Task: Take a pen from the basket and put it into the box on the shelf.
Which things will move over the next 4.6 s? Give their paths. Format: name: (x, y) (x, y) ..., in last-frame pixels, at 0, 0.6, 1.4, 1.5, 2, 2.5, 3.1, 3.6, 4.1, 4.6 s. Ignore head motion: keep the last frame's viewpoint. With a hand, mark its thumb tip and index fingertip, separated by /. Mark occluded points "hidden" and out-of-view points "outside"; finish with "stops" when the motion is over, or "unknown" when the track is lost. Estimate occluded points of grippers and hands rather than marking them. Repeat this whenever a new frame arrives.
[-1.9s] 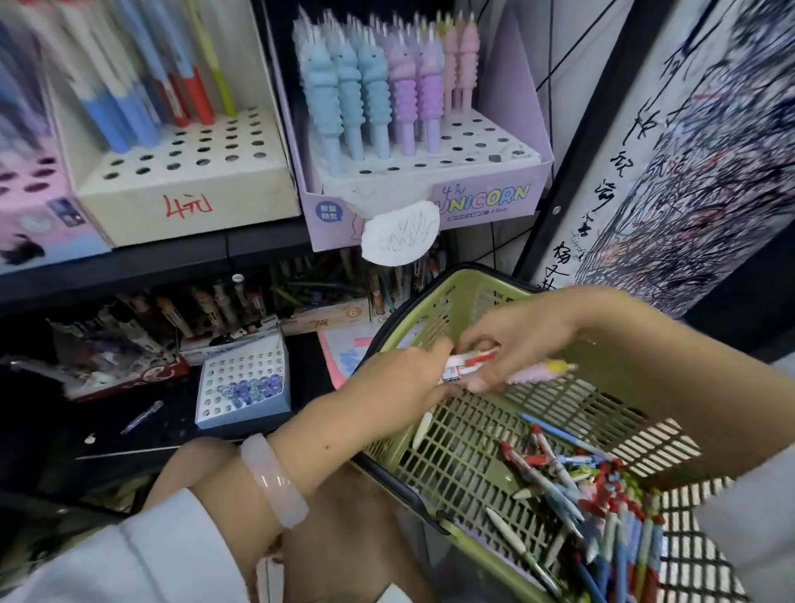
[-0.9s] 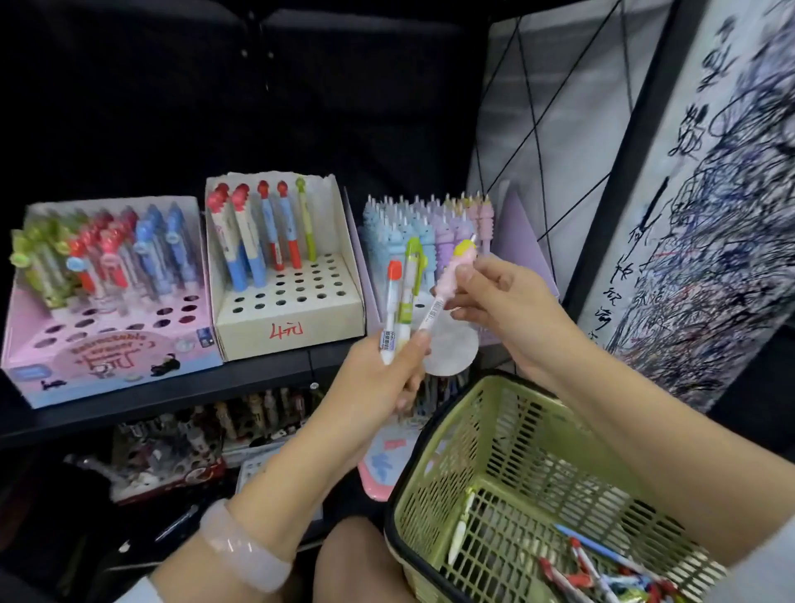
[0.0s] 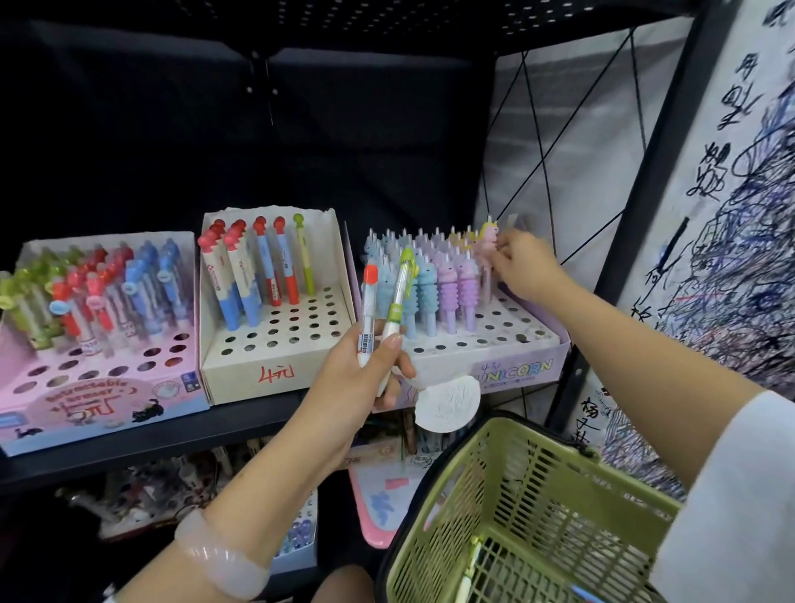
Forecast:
green and white pen: (396, 302) (376, 304) (317, 234) (316, 243) (317, 241) (75, 252) (28, 299) (23, 308) stops
red and white pen: (366, 317) (326, 318) (234, 307) (228, 305) (219, 299) (25, 300) outside outside (28, 291) (53, 332)
left hand: (392, 331)/(404, 330) (358, 329)/(382, 335) (247, 306)/(253, 320) (236, 304)/(243, 313) (219, 303)/(234, 312) (30, 315)/(43, 314) outside outside outside outside/(10, 325)
right hand: (486, 247)/(492, 256) (399, 248)/(386, 260) (327, 195)/(332, 185) (324, 208)/(328, 198) (320, 207)/(322, 201) (97, 195)/(106, 184) (34, 250)/(39, 239) outside/(11, 239) (29, 233)/(37, 233) (39, 309)/(55, 294)

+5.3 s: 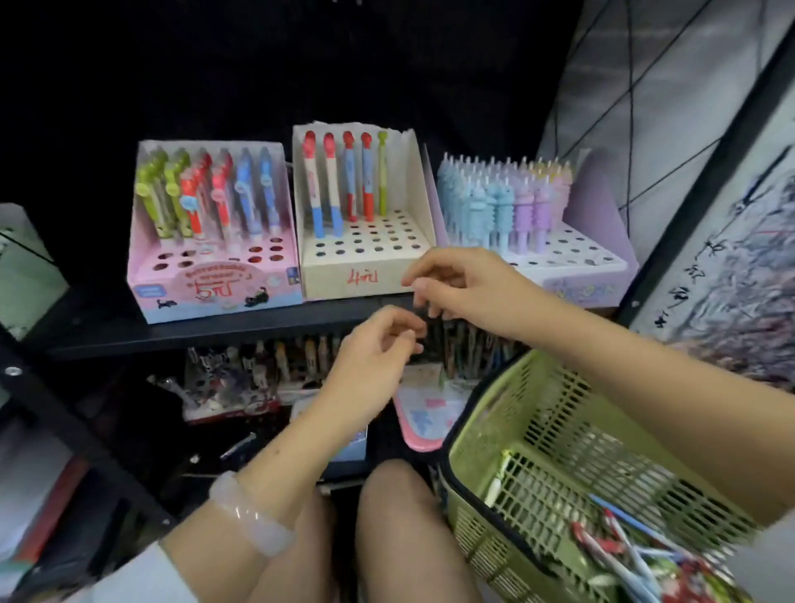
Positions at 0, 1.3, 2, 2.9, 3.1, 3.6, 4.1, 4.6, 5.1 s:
blue pen with red and white grip: hidden hidden hidden (408, 202) (344, 178) (303, 191) (311, 174) (277, 157) (240, 203)
pink and white pen: hidden hidden (584, 367) (338, 258) (278, 239) (222, 242) (204, 246) (163, 227) (121, 229)
red and white pen: hidden hidden hidden (313, 275) (269, 268) (245, 274) (238, 274) (201, 262) (184, 269)
blue pen with red and white grip: hidden hidden hidden (300, 262) (253, 255) (231, 265) (226, 269) (188, 257) (171, 267)
green and white pen: hidden hidden (542, 397) (294, 294) (249, 286) (228, 296) (221, 300) (185, 286) (164, 295)
left hand: (404, 331)/(427, 329) (552, 453)/(553, 447) (585, 410)/(571, 388) (336, 303)/(340, 301) (295, 297)/(298, 301) (273, 299)/(276, 299) (264, 301)/(272, 305) (230, 286)/(239, 289) (212, 293)/(222, 299)
right hand: (413, 281)/(400, 285) (577, 497)/(569, 444) (569, 381)/(543, 409) (428, 161)/(432, 152) (363, 141)/(365, 136) (293, 150)/(301, 142) (315, 130)/(315, 123) (298, 114)/(297, 103) (241, 183)/(243, 172)

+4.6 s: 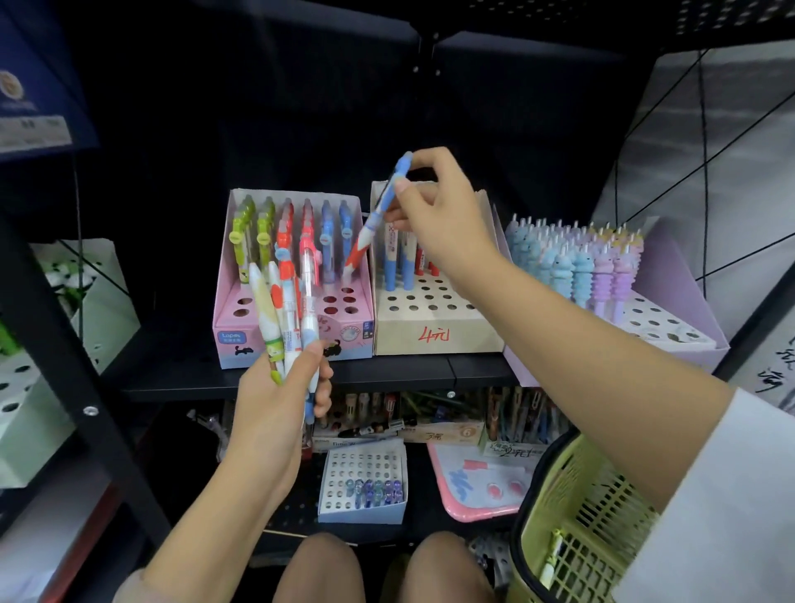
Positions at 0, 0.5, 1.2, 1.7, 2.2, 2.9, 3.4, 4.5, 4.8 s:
blue pen with red and white grip: (375, 218) (324, 256) stops
pink and white pen: (308, 298) (282, 300) (291, 304) (322, 234) (296, 272) (295, 264) stops
red and white pen: (289, 315) (273, 321) (278, 326) (239, 322) (249, 324) (277, 300) (268, 232) (254, 266) (254, 266)
blue pen with red and white grip: (278, 308) (259, 317) (266, 317) (242, 345) (244, 337) (246, 327) (208, 346) (241, 320) (308, 331)
green and white pen: (272, 338) (251, 346) (258, 346) (226, 345) (235, 349) (229, 338) (188, 344) (217, 334) (197, 342)
left hand: (313, 340)/(322, 344) (297, 347)/(305, 353) (304, 352)/(312, 348) (262, 343)/(282, 344) (277, 345)/(288, 344) (265, 331)/(284, 330) (213, 331)/(233, 346) (233, 315)/(260, 294) (210, 321)/(258, 326)
right hand: (398, 178)/(398, 168) (329, 236)/(330, 225) (314, 249)/(304, 254) (336, 186)/(339, 189) (299, 250)/(311, 250) (285, 276)/(292, 280) (266, 182)/(277, 176) (262, 349)/(274, 348) (348, 283)/(328, 281)

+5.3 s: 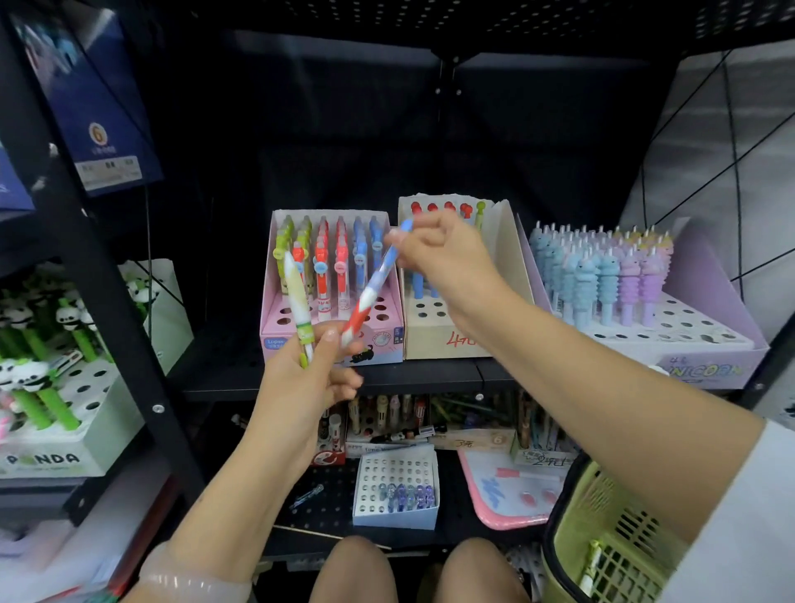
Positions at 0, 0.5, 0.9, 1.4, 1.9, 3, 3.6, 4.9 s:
blue pen with red and white grip: (376, 283) (381, 258) (378, 268) (375, 267) (375, 267) hidden hidden hidden
green and white pen: (303, 323) (301, 344) (307, 338) (313, 333) (305, 204) (280, 264) hidden hidden
left hand: (331, 328)/(348, 327) (298, 341)/(324, 349) (307, 337)/(329, 330) (319, 329)/(324, 315) (251, 335)/(251, 316) (284, 351)/(280, 321) (651, 508)/(679, 497) (692, 586)/(709, 595)
right hand: (391, 230)/(401, 225) (375, 226)/(382, 214) (378, 253)/(388, 251) (358, 317)/(353, 311) (324, 165)/(335, 161) (339, 211)/(316, 209) (681, 510)/(657, 508) outside

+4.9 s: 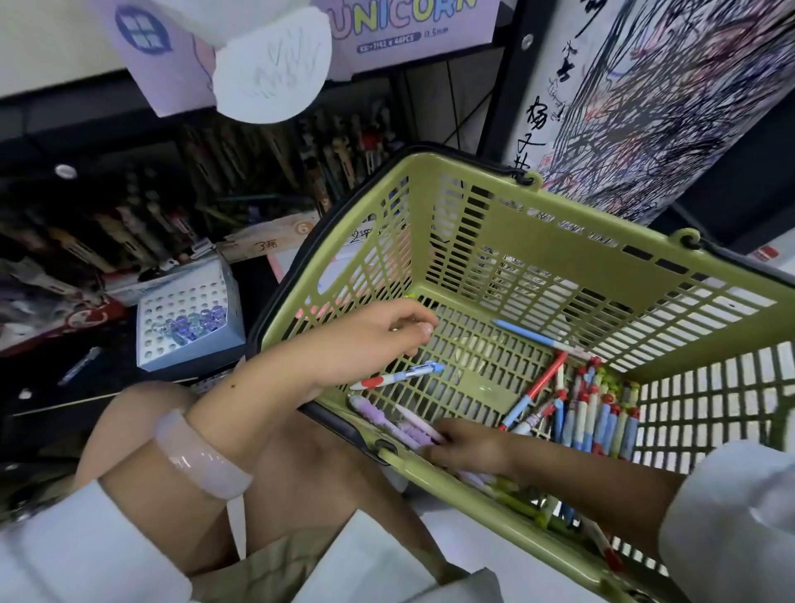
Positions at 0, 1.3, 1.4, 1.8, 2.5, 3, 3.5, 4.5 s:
pink unicorn pen: (422, 426) (286, 186) (216, 210) (76, 218) outside outside outside hidden
purple unicorn pen: (388, 425) (304, 167) (251, 155) (130, 185) outside outside outside outside
green and white pen: hidden (269, 271) (209, 260) (86, 271) (9, 84) outside outside outside
left hand: (431, 322)/(450, 324) (305, 262)/(319, 299) (244, 254)/(261, 292) (97, 248)/(151, 262) (95, 63)/(111, 99) outside outside outside
right hand: (416, 449)/(432, 454) (296, 180)/(238, 223) (279, 174)/(242, 169) (156, 178)/(130, 173) outside outside outside outside

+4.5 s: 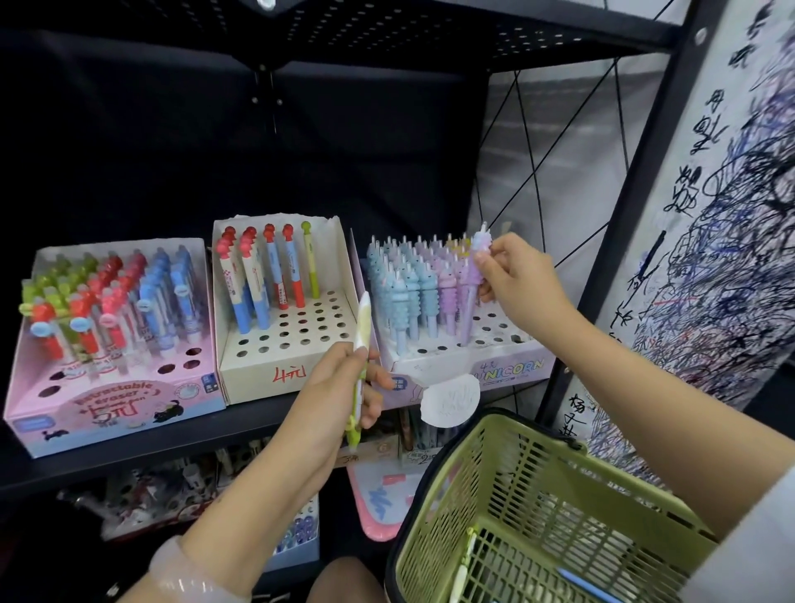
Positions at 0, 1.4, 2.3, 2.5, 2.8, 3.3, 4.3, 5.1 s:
purple unicorn pen: (473, 283) (462, 306) stops
green and white pen: (359, 369) (148, 316) (32, 331) (29, 333) (29, 333) hidden hidden hidden
green and white pen: (463, 567) (463, 567) hidden hidden hidden hidden (470, 557) (488, 553)
blue pen with red and white grip: outside outside outside outside outside outside outside (515, 517)
purple unicorn pen: hidden hidden hidden hidden hidden hidden outside (525, 528)
left hand: (363, 346)/(380, 357) (142, 370)/(133, 357) (10, 413)/outside (26, 420)/(31, 384) (320, 472)/(338, 464) (514, 577)/(518, 557) (484, 537)/(498, 532) (490, 529)/(487, 518)
right hand: (475, 251)/(481, 262) (172, 262)/(169, 262) (4, 319)/(33, 273) (50, 326)/(52, 298) (344, 450)/(328, 436) outside outside/(455, 563) (481, 512)/(461, 526)

